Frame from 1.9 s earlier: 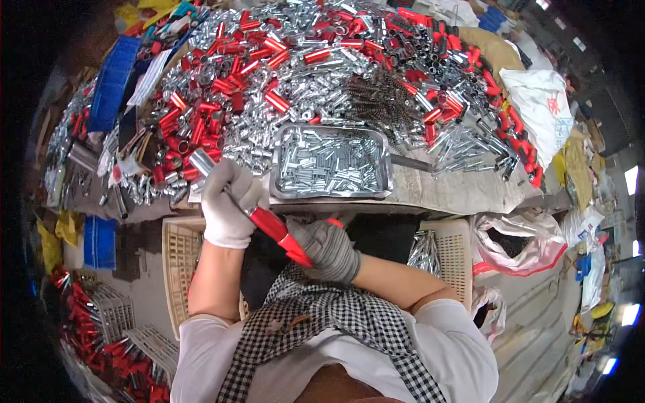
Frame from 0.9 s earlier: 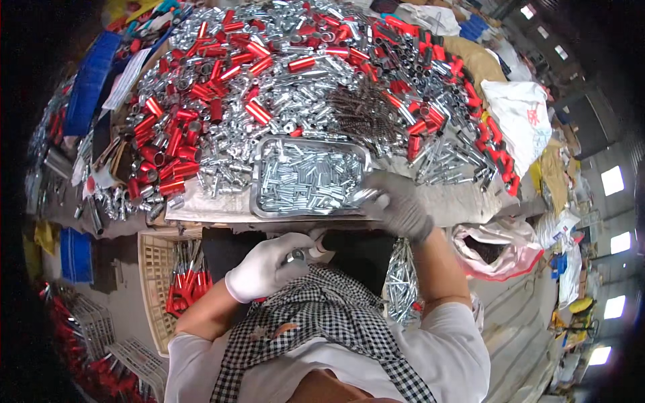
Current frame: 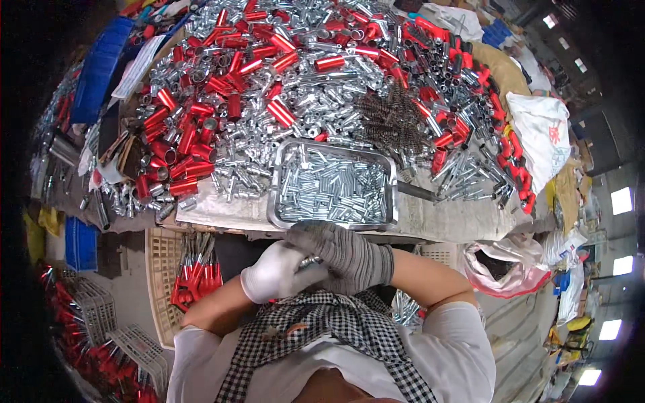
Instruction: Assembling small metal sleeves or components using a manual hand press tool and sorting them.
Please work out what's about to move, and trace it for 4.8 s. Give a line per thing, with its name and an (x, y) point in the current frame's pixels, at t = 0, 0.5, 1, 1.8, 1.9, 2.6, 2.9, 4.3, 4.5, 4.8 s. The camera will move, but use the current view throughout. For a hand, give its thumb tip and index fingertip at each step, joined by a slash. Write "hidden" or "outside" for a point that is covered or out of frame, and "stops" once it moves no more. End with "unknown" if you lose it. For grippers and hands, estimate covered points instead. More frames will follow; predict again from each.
red-handled metal tool: (300, 268) (266, 272) (258, 262) (274, 274) (284, 278) (297, 292) (292, 291) (307, 301) (318, 285) (305, 306)
slim steel nozzle: (310, 261) (283, 255) (280, 240) (306, 246) (314, 255) hidden hidden hidden hidden hidden
steel end sleeve: hidden hidden hidden (333, 232) (331, 252) (327, 274) (321, 271) (333, 287) (332, 273) (328, 298)
left hand: (322, 271)/(330, 255) (289, 263)/(295, 252) (285, 253)/(289, 247) (305, 268)/(302, 252) (313, 273)/(315, 255) (324, 285)/(322, 268) (323, 285)/(316, 267) (337, 316)/(358, 293) (329, 281)/(334, 254) (323, 290)/(335, 262)
right hand: (317, 279)/(288, 242) (309, 281)/(246, 240) (313, 47)/(319, 36) (334, 245)/(323, 217) (331, 272)/(317, 243) (340, 286)/(323, 250) (337, 291)/(319, 264) (306, 318)/(299, 297) (303, 302)/(300, 285) (319, 329)/(297, 318)

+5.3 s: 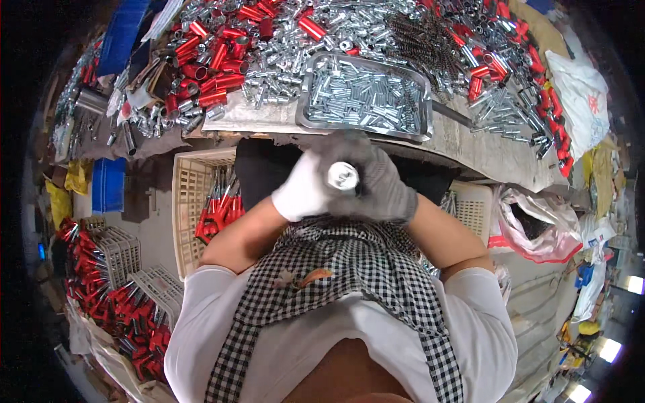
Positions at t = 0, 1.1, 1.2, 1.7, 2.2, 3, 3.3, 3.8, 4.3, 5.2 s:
red-handled metal tool: (335, 185) (375, 207) (375, 208) (371, 207) (362, 200) (340, 182) (277, 185) (244, 215) (225, 211) hidden
steel end sleeve: (343, 176) hidden hidden hidden hidden (305, 165) (223, 172) hidden hidden hidden
left hand: (358, 185)/(362, 158) (371, 178)/(383, 176) (369, 175)/(380, 175) (372, 173)/(379, 181) (345, 190)/(343, 186) (291, 148)/(303, 148) (204, 156)/(221, 155) (244, 232)/(240, 233) (228, 200)/(225, 199) (363, 152)/(367, 142)
right hand: (330, 196)/(331, 168) (373, 179)/(368, 182) (372, 180)/(367, 185) (367, 191)/(369, 190) (345, 170)/(347, 167) (373, 220)/(353, 198) (313, 181)/(298, 191) (338, 183)/(334, 181) (424, 206)/(425, 199) (481, 128)/(491, 124)

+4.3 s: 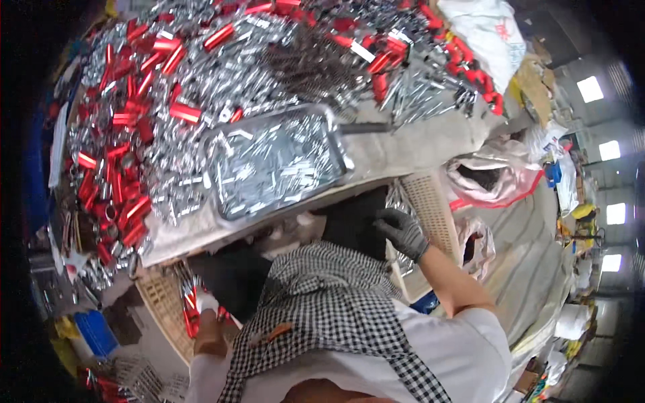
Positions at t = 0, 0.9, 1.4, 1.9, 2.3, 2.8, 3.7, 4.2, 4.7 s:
steel piston rod: hidden hidden (406, 125) (278, 204) (281, 225) (286, 193) (310, 160) (305, 171) (283, 224)
wide steel sleeve: hidden hidden hidden hidden hidden hidden (192, 28) (221, 139) (319, 261)
left hand: (201, 290)/(199, 289) (291, 230)/(290, 220) (309, 215)/(302, 198) (266, 203)/(264, 174) (267, 213)/(264, 170) (290, 216)/(291, 153) (194, 40)/(189, 29) (230, 143)/(239, 138) (263, 214)/(258, 197)
right hand: (375, 225)/(373, 217) (398, 119)/(407, 107) (393, 134)/(399, 118) (290, 225)/(280, 204) (309, 221)/(290, 249) (279, 244)/(266, 191) (317, 183)/(314, 159) (322, 187)/(313, 176) (285, 250)/(269, 224)

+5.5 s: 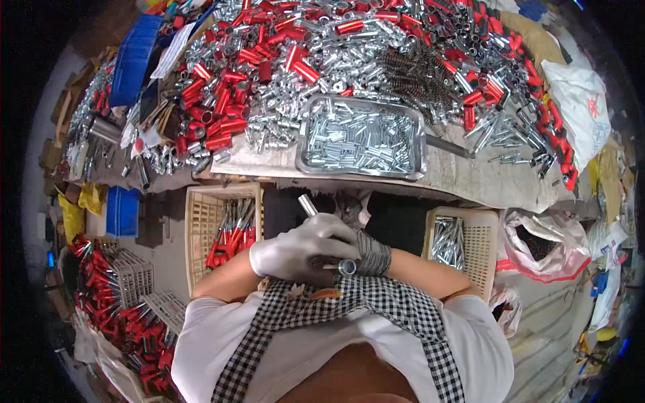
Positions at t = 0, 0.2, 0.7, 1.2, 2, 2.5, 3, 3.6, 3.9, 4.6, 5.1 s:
steel piston rod: (312, 213) (313, 212) (320, 249) (326, 227) (347, 242) (390, 226) (442, 155) (365, 171) (371, 185) (387, 142) (385, 154)
wide steel sleeve: (347, 267) (344, 271) (297, 259) (290, 270) (355, 243) (399, 229) (445, 129) (411, 187) (397, 187) (415, 167) (412, 178)
left hand: (335, 273)/(353, 255) (338, 274)/(349, 250) (291, 244)/(310, 233) (289, 260)/(297, 248) (362, 259)/(372, 237) (375, 131)/(389, 124) (346, 116)/(355, 97) (348, 183)/(363, 158) (372, 199)/(382, 177) (340, 46)/(337, 27) (333, 53)/(327, 40)
right hand: (325, 238)/(317, 221) (322, 258)/(311, 241) (319, 240)/(309, 249) (335, 234)/(328, 238) (343, 269)/(330, 218) (407, 247)/(387, 212) (441, 156)/(429, 158) (407, 198)/(401, 173) (384, 205)/(392, 162) (406, 173)/(410, 157) (398, 182)/(407, 165)

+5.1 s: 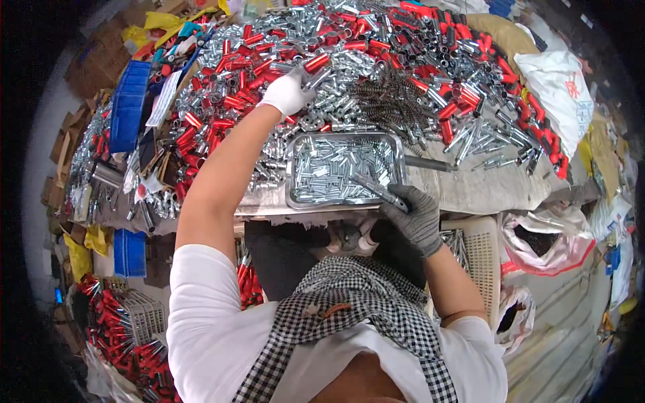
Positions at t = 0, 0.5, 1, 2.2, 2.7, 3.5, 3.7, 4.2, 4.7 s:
steel piston rod: (367, 183) (369, 205) hidden hidden hidden hidden hidden hidden hidden
wide steel sleeve: (395, 201) (397, 219) (355, 248) (373, 234) (363, 246) (357, 232) (381, 210) (380, 208) (360, 226)
steel barrel tube: (317, 79) (312, 163) (333, 243) (351, 228) (345, 227) (336, 224) (359, 181) (362, 177) (338, 196)
red metal sleeve: (290, 120) (290, 120) (290, 120) (290, 120) (290, 120) (290, 120) (286, 115) (274, 101) (313, 164)
left hand: (310, 91)/(303, 79) (277, 162)/(287, 152) (331, 235)/(340, 237) (348, 233)/(347, 229) (338, 251)/(336, 245) (334, 236)/(339, 210) (309, 143)/(316, 113) (277, 103)/(275, 87) (312, 182)/(319, 169)
right hand: (382, 208)/(390, 190) (385, 225)/(387, 208) (341, 262)/(350, 218) (355, 247)/(359, 228) (347, 257)/(358, 238) (367, 242)/(356, 217) (380, 228)/(377, 207) (382, 224)/(373, 206) (369, 238)/(353, 220)

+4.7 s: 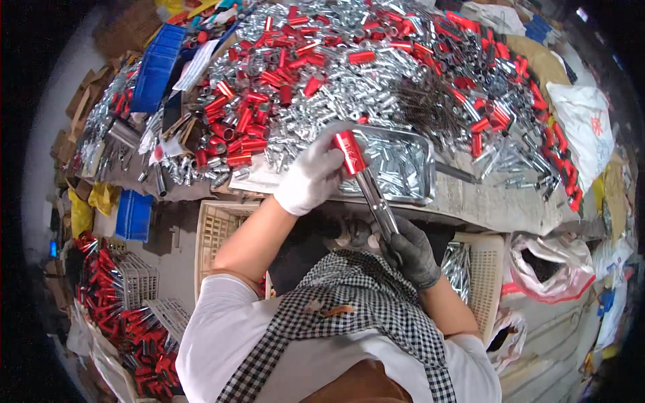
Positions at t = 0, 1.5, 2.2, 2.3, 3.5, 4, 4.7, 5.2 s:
wide steel sleeve: (386, 222) (359, 253) hidden hidden hidden hidden hidden hidden
steel barrel tube: (369, 188) (359, 220) (367, 210) (367, 205) (379, 187) (380, 179) hidden hidden
red metal sleeve: (350, 152) (359, 186) (357, 222) (356, 217) (365, 191) (366, 185) (355, 191) (347, 222)
small coil spring: hidden hidden hidden hidden (392, 182) (392, 173) (384, 190) (377, 227)
red plastic pistol handle: hidden hidden hidden hidden hidden hidden (500, 124) (418, 228)
left hand: (345, 170)/(355, 159) (357, 197)/(370, 192) (369, 237)/(364, 236) (370, 236)/(362, 231) (375, 206)/(370, 191) (377, 201)/(365, 193) (346, 199)/(346, 186) (334, 230)/(330, 214)
right hand: (395, 235)/(379, 215) (361, 240)/(351, 228) (407, 176)/(416, 161) (410, 170)/(417, 156) (474, 103)/(479, 103) (469, 97)/(482, 104) (509, 130)/(485, 105) (415, 245)/(400, 217)

